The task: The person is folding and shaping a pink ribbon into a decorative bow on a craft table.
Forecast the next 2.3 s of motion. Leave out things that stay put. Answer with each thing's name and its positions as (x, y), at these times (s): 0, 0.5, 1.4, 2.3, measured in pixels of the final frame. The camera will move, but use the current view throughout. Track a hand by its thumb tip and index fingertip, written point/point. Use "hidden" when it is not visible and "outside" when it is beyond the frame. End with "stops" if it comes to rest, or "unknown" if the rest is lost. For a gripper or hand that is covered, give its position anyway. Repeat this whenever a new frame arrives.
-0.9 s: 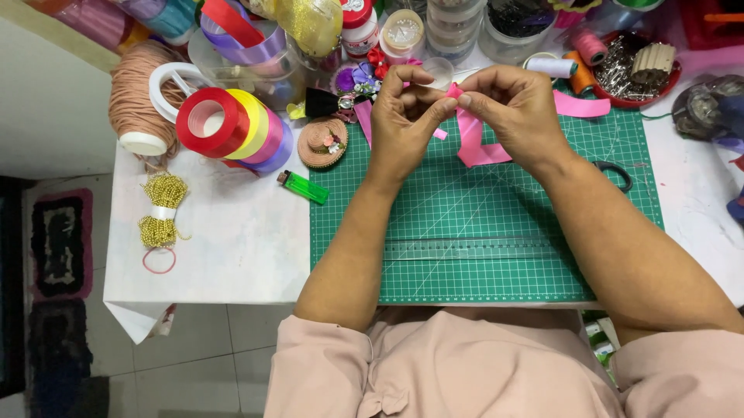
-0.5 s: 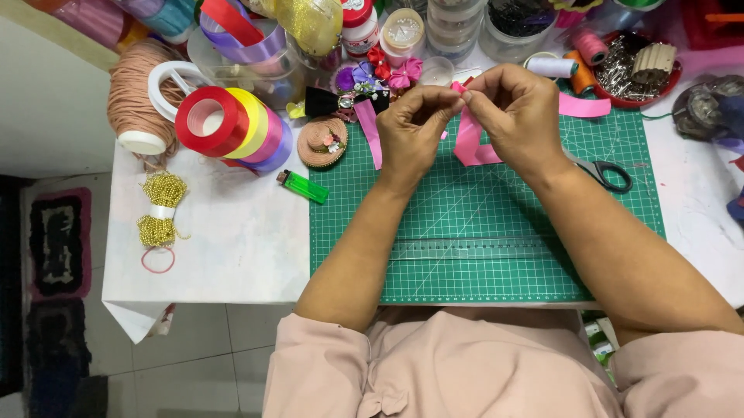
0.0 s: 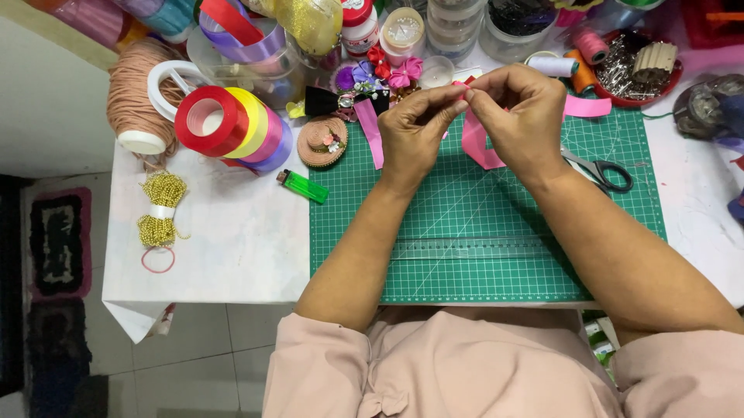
long pink satin ribbon: (477, 144) (477, 144) (559, 117) (550, 116)
left hand: (467, 106)/(462, 87) (464, 108)/(466, 87) (460, 102)/(440, 60) (442, 90)/(397, 48)
right hand: (472, 88)/(471, 93) (483, 87)/(474, 92) (469, 89)/(464, 87) (459, 108)/(439, 70)

